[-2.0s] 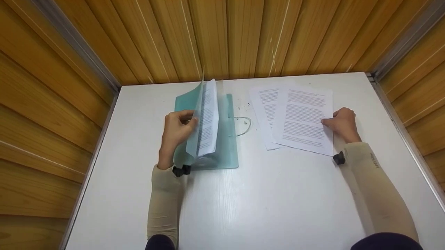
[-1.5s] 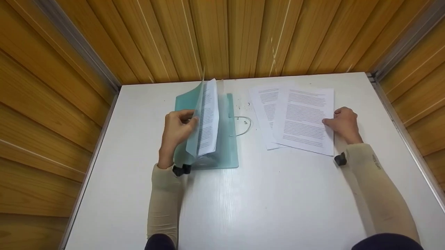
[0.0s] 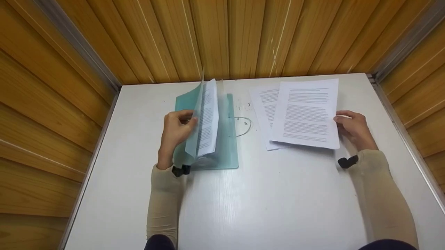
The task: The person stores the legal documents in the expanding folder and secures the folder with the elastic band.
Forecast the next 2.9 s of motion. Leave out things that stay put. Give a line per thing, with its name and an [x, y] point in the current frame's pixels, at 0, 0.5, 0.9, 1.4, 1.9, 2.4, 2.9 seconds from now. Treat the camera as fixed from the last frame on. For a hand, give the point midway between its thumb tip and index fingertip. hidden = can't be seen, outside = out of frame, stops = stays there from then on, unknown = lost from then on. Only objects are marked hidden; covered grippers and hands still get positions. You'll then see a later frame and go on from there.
white printed document: [307, 115] [306, 113] [304, 111] [302, 109] [296, 108] [293, 107] hidden
right hand: [337, 119] [337, 115] [335, 113] [333, 111] [328, 110] [325, 108] unknown

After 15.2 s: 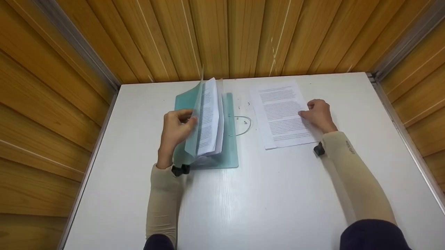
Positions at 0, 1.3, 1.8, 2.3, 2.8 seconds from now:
right hand: [307, 111] [310, 111] [315, 112] [317, 115] unknown

